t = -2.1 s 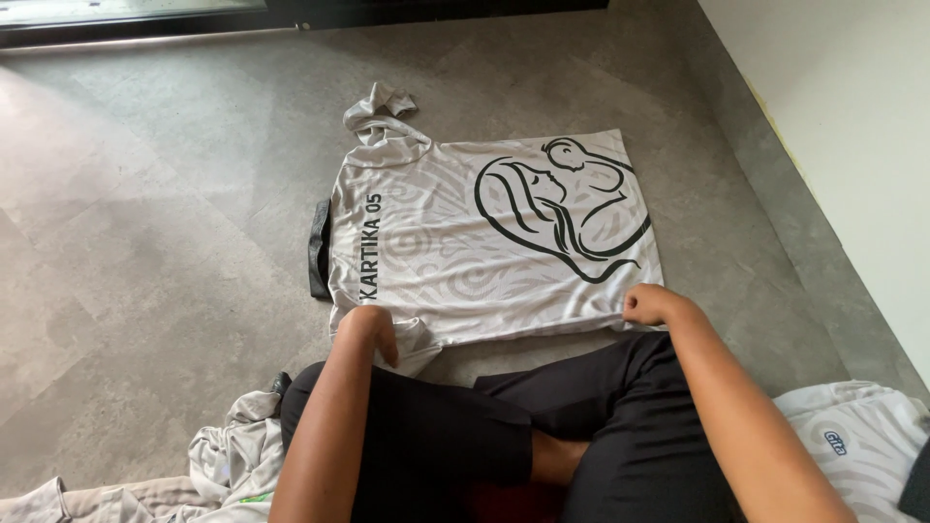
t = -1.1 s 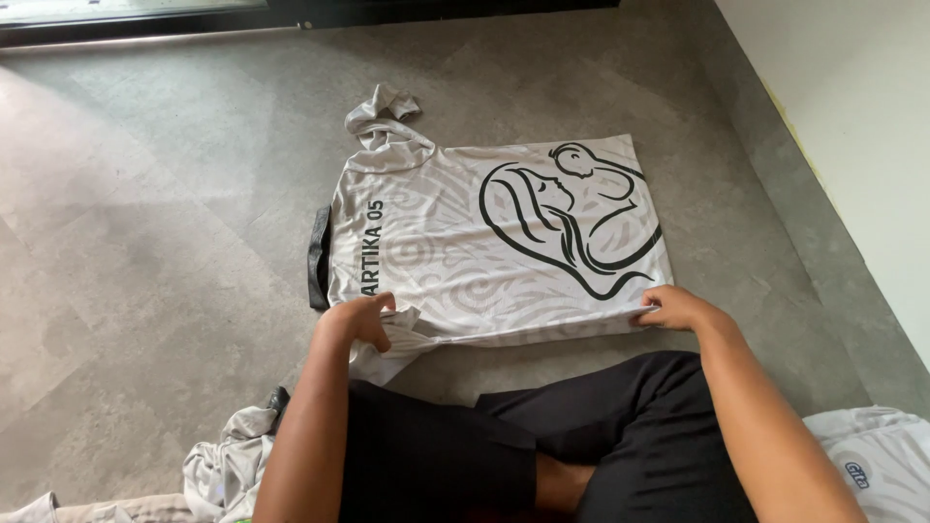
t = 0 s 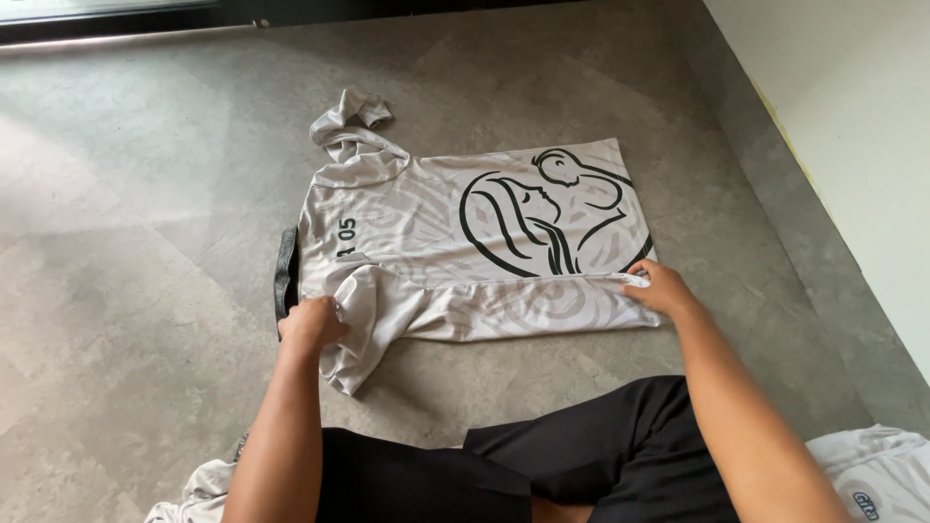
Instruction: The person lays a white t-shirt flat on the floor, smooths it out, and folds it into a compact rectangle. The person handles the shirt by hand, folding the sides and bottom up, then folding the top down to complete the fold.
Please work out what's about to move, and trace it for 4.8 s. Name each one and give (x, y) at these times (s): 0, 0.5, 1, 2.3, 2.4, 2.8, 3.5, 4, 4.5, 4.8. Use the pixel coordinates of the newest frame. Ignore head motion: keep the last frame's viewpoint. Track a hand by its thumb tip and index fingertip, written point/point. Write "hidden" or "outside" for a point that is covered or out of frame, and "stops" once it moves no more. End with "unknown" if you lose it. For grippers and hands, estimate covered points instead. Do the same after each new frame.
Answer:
left hand: (352, 331)/(334, 313) (329, 275)/(327, 281) (358, 254)/(333, 232) (344, 334)/(329, 323) (340, 333)/(331, 323) (345, 329)/(331, 309) (324, 320)/(287, 332) (313, 345)/(296, 340) (392, 304)/(387, 282) (420, 308)/(421, 300)
right hand: (620, 290)/(629, 274) (620, 289)/(629, 276) (622, 287)/(630, 274) (645, 294)/(666, 268) (646, 298)/(673, 270) (649, 300)/(646, 276) (642, 294)/(640, 294) (653, 292)/(650, 289) (652, 289)/(667, 264) (654, 284)/(657, 284)

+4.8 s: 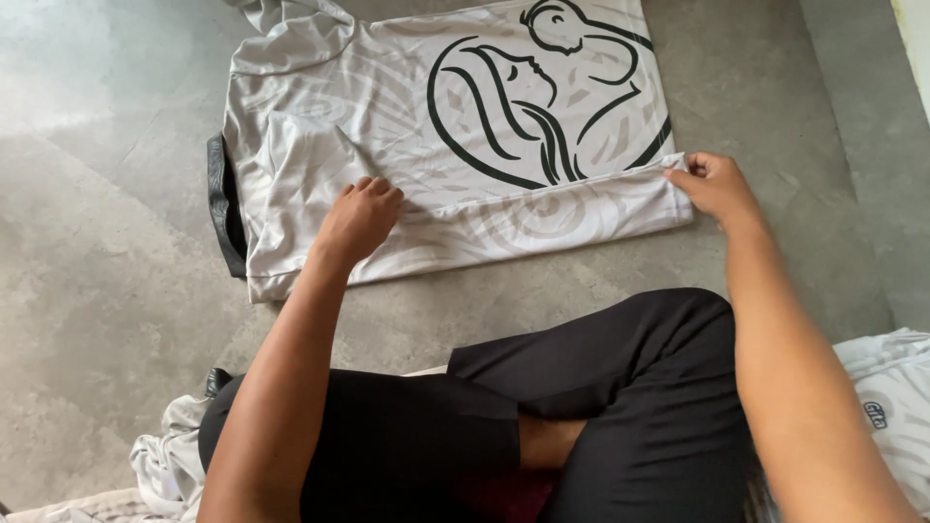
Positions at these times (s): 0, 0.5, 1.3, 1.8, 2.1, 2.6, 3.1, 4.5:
left hand: (392, 218)/(392, 210) (387, 182)/(381, 182) (468, 243)/(449, 189) (460, 243)/(448, 188) (463, 246)/(449, 191) (392, 216)/(377, 205) (284, 285)/(275, 299) (300, 205)/(267, 211)
right hand: (667, 176)/(671, 176) (674, 156)/(685, 153) (473, 247)/(454, 207) (645, 197)/(629, 158) (648, 200)/(635, 159) (574, 204)/(579, 173) (649, 185)/(682, 171) (447, 184)/(444, 171)

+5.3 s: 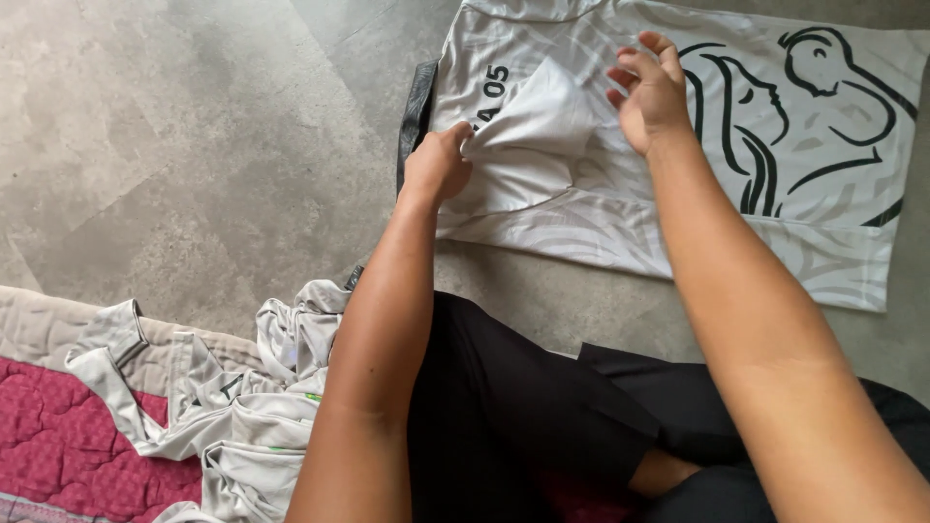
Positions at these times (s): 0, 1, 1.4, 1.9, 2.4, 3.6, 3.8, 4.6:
left hand: (455, 161)/(468, 140) (464, 160)/(460, 151) (459, 162)/(461, 154) (460, 161)/(463, 150) (457, 157)/(462, 145) (446, 161)/(452, 154) (446, 164)/(450, 156) (425, 200)/(433, 201)
right hand: (624, 61)/(642, 39) (572, 149)/(574, 116) (611, 138)/(623, 105) (620, 141)/(617, 100) (614, 111)/(633, 100) (748, 176)/(750, 164) (775, 201)/(784, 195) (828, 283)/(833, 269)

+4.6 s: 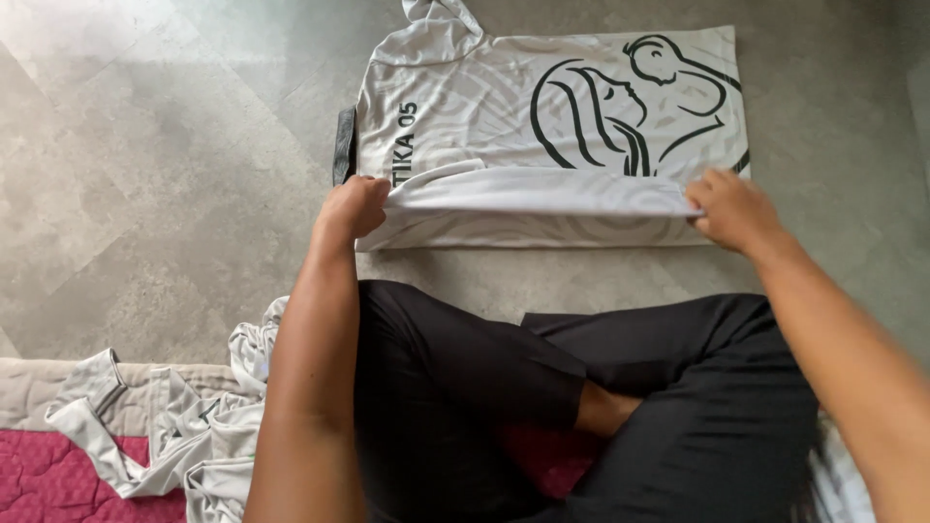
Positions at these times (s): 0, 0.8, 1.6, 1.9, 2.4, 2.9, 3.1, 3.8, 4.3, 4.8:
left hand: (362, 209)/(369, 209) (377, 236)/(365, 218) (384, 218)/(395, 216) (380, 242)/(387, 231) (434, 235)/(406, 230) (496, 180)/(502, 166) (487, 174)/(488, 171) (508, 256)/(504, 238) (457, 267)/(447, 243) (376, 254)/(383, 236)
right hand: (702, 222)/(701, 209) (706, 227)/(703, 223) (699, 234)/(699, 216) (709, 234)/(720, 228) (695, 224)/(725, 227) (707, 196)/(713, 190) (715, 188)/(725, 183) (710, 199)/(727, 187) (733, 196)/(754, 177) (713, 200)/(716, 208)

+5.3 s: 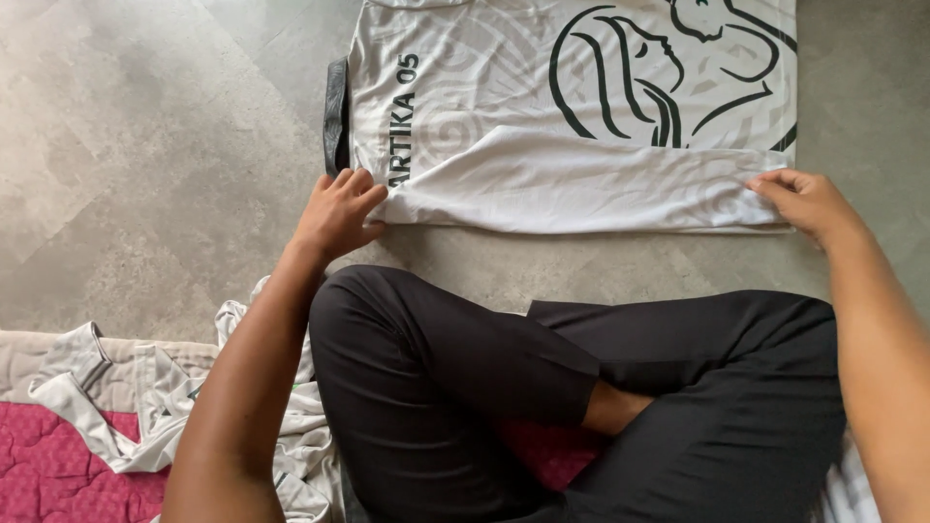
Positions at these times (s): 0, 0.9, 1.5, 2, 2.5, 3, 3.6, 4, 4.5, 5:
white printed long-sleeve t-shirt: (562, 102) (561, 100) (551, 101) (552, 104) (543, 98) (537, 100) (531, 86) (568, 80) stops
left hand: (378, 226)/(379, 201) (407, 219)/(397, 194) (431, 207)/(444, 174) (394, 201)/(387, 199) (374, 218)/(383, 193) (381, 206)/(377, 184) (379, 208)/(371, 209) (436, 224)/(445, 177) (429, 227)/(441, 179) (388, 235)/(403, 205)
right hand: (749, 184)/(752, 191) (767, 171)/(783, 159) (524, 196)/(521, 156) (503, 191)/(501, 149) (505, 188)/(505, 148) (485, 149)/(480, 143) (490, 194)/(483, 158) (504, 200)/(496, 159) (706, 199)/(705, 155) (722, 247)/(719, 216)

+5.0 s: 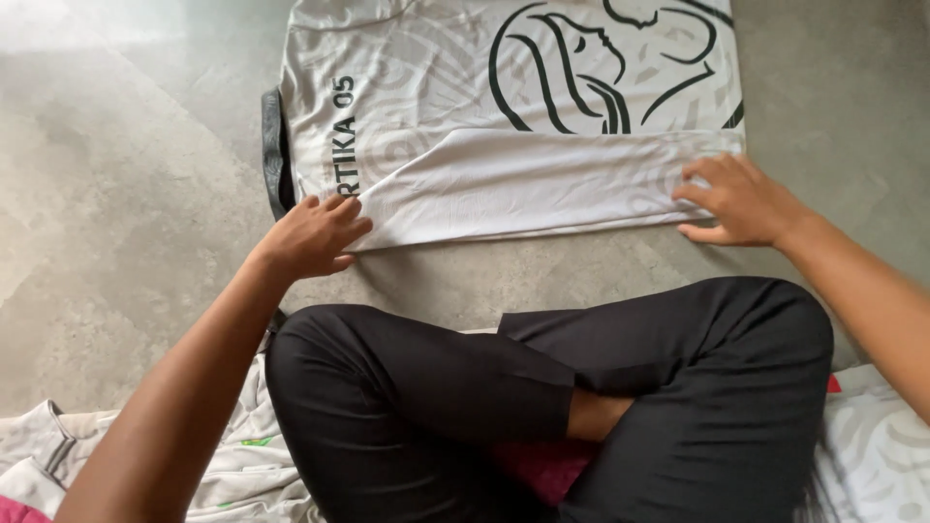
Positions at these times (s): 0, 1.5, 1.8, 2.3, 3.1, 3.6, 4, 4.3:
white printed long-sleeve t-shirt: (503, 105) (503, 105) (521, 96) (521, 108) (536, 215) (536, 219) (532, 218) (528, 216)
left hand: (350, 263)/(361, 231) (374, 66)/(376, 44) (389, 23)/outside (364, 14)/(353, 9) (391, 248)/(391, 240) (365, 171)/(333, 158) (405, 203)/(428, 197) (398, 183)/(397, 172)
right hand: (687, 230)/(680, 200) (655, 69)/(641, 40) (665, 47)/(655, 23) (696, 56)/(695, 43) (699, 175)/(697, 174) (679, 188)/(694, 181) (647, 185)/(658, 169) (624, 168)/(630, 158)

